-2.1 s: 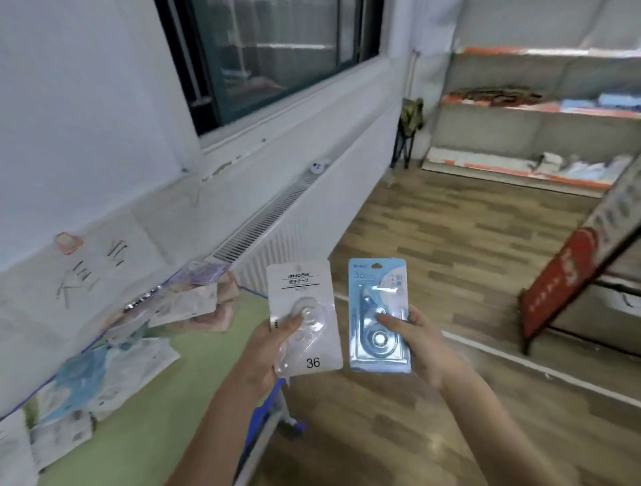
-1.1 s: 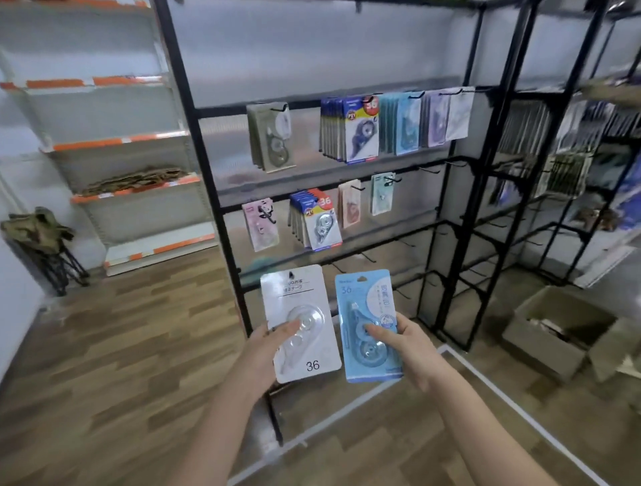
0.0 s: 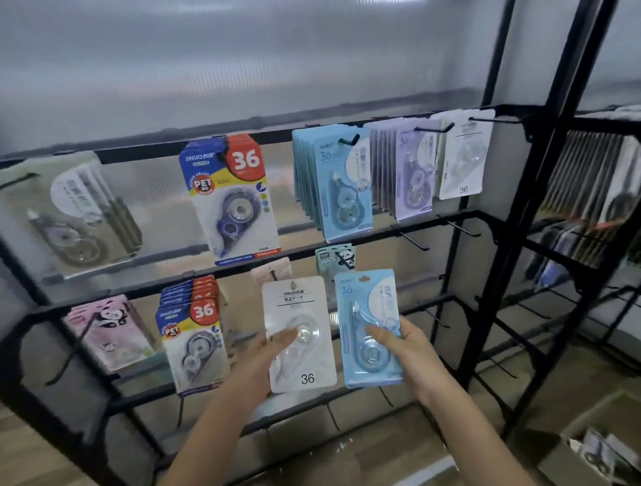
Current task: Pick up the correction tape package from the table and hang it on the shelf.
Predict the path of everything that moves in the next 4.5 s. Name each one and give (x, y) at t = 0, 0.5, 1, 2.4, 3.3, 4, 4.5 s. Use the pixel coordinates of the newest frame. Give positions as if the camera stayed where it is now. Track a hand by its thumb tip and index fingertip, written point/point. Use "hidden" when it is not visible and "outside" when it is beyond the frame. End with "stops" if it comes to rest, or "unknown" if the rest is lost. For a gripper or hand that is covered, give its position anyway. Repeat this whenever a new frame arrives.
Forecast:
white correction tape package: (298, 334) (321, 311) (327, 330) (559, 176) (498, 174) (552, 171) (533, 165)
blue correction tape package: (369, 328) (371, 196) (357, 188) stops
left hand: (303, 333)/(299, 324) (315, 311)/(308, 307) (321, 333)/(307, 320) (549, 176)/(536, 168) (471, 167)/(459, 185) (505, 166)/(506, 171) (492, 157)/(493, 167)
right hand: (366, 329)/(362, 318) (370, 193)/(367, 186) (351, 180)/(352, 184) (550, 195)/(541, 180) (540, 206)/(526, 198) (541, 208)/(524, 200) (541, 213)/(524, 203)

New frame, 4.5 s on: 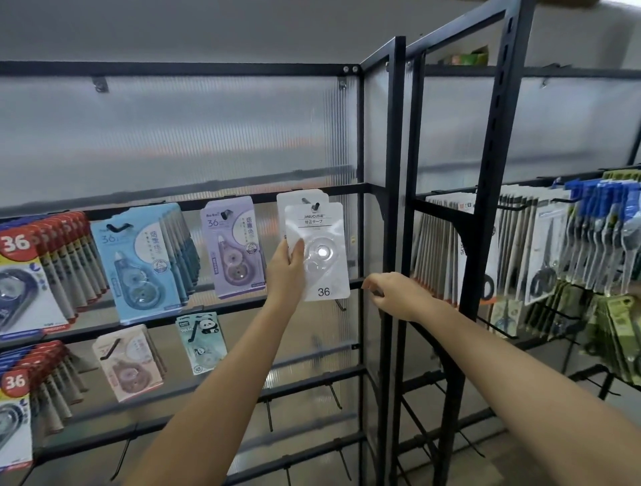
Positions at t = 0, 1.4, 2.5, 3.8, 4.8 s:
white correction tape package: (317, 252) (322, 247) (312, 241) stops
left hand: (300, 239)/(306, 249) (303, 240)/(308, 251) (295, 233)/(296, 252) (190, 394)/(182, 370) unknown
right hand: (369, 295)/(361, 282) (378, 293)/(367, 280) (377, 297)/(367, 284) (232, 378)/(224, 351) unknown

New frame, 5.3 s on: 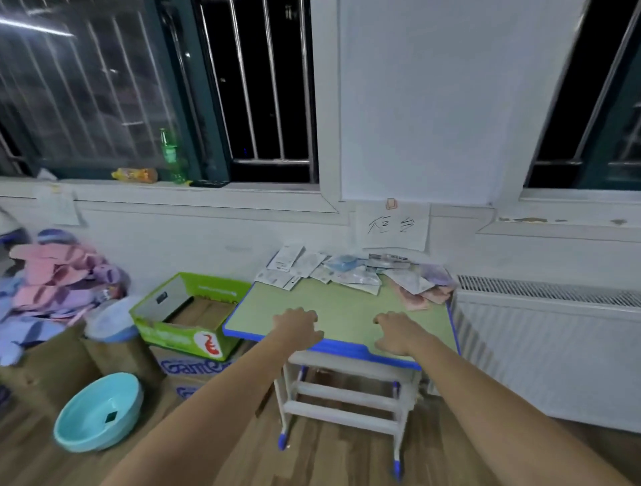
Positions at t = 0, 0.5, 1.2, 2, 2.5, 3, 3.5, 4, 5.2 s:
blue correction tape package: (344, 264) (344, 264) (330, 259) (331, 238) (345, 235) (444, 290) hidden hidden hidden
white correction tape package: (358, 278) (358, 278) (355, 282) (359, 253) (378, 233) (503, 310) hidden hidden hidden
left hand: (321, 332)/(315, 317) (334, 266)/(324, 266) (317, 262)/(315, 263) (329, 226)/(332, 229) (347, 215)/(351, 217) (456, 261)/(461, 266) unknown
right hand: (379, 340)/(375, 317) (362, 278)/(373, 276) (359, 278)/(377, 278) (367, 247)/(373, 246) (383, 240)/(392, 235) (489, 343)/(490, 335) unknown

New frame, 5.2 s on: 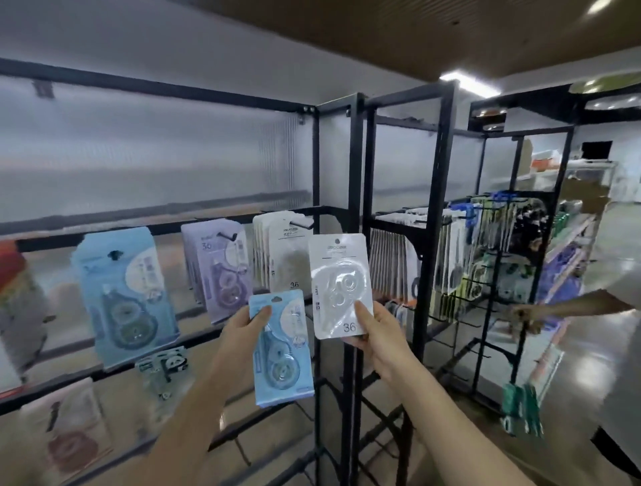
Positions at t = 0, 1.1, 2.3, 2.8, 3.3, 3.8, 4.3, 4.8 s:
blue correction tape package: (280, 348) (272, 343) (160, 325) (131, 315) (120, 309) (133, 299) stops
white correction tape package: (340, 286) (311, 264) (296, 254) stops
left hand: (270, 310)/(281, 311) (258, 308)/(264, 306) (134, 281)/(144, 283) (101, 267)/(112, 274) (99, 265)/(96, 290) (78, 340)/(53, 371) outside unknown
right hand: (354, 303)/(345, 302) (327, 276)/(323, 275) (232, 330)/(219, 314) (218, 340)/(205, 327) (239, 341)/(223, 332) (240, 375)/(222, 366) outside unknown

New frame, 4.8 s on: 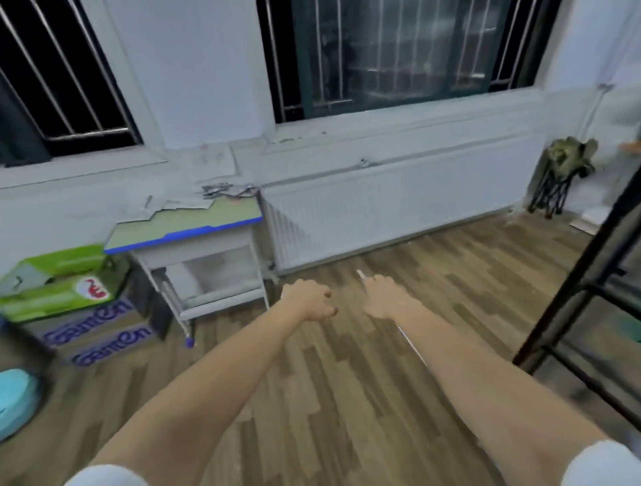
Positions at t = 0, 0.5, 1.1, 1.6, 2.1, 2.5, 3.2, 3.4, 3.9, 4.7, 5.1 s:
green panda correction tape package: hidden (134, 216) (134, 216) (136, 217) (131, 193) (156, 180) (237, 224) (294, 255) (548, 330) outside outside
white correction tape package: hidden (196, 203) (196, 203) (193, 205) (166, 190) (176, 184) (233, 265) (274, 299) (575, 430) outside outside
left hand: (337, 309)/(329, 293) (209, 234)/(202, 239) (146, 215)/(142, 213) (129, 222)/(134, 211) (126, 194)/(128, 196) (152, 175)/(156, 179) (243, 210)/(246, 221) (300, 237)/(299, 256) (555, 309)/(554, 328) outside outside
right hand: (368, 297)/(367, 279) (241, 231)/(243, 222) (186, 208)/(187, 204) (194, 211)/(192, 203) (169, 193)/(163, 189) (169, 184)/(180, 190) (222, 275)/(238, 272) (259, 306)/(286, 313) (548, 453)/(574, 444) outside outside

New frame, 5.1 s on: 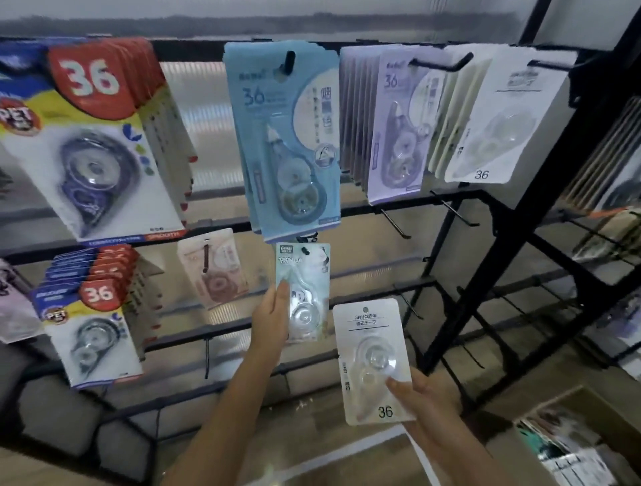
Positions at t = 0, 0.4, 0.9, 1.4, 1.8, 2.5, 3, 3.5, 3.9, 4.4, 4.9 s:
green panda correction tape package: (303, 292) (304, 272) (311, 257) (311, 257) (311, 257) (311, 257) (311, 257) hidden hidden hidden hidden
white correction tape package: (374, 362) (387, 346) (478, 310) (636, 182) (620, 130) (561, 130) (554, 136) hidden hidden hidden hidden
left hand: (285, 279)/(299, 288) (286, 265)/(295, 288) (292, 286)/(282, 286) (418, 242)/(403, 236) (449, 217)/(434, 211) (431, 250)/(417, 238) (301, 358)/(282, 325) unknown
right hand: (382, 382)/(372, 362) (395, 366)/(378, 355) (472, 328)/(446, 301) (600, 213)/(578, 182) (581, 165)/(577, 138) (531, 188)/(519, 181) (375, 321)/(359, 294) unknown

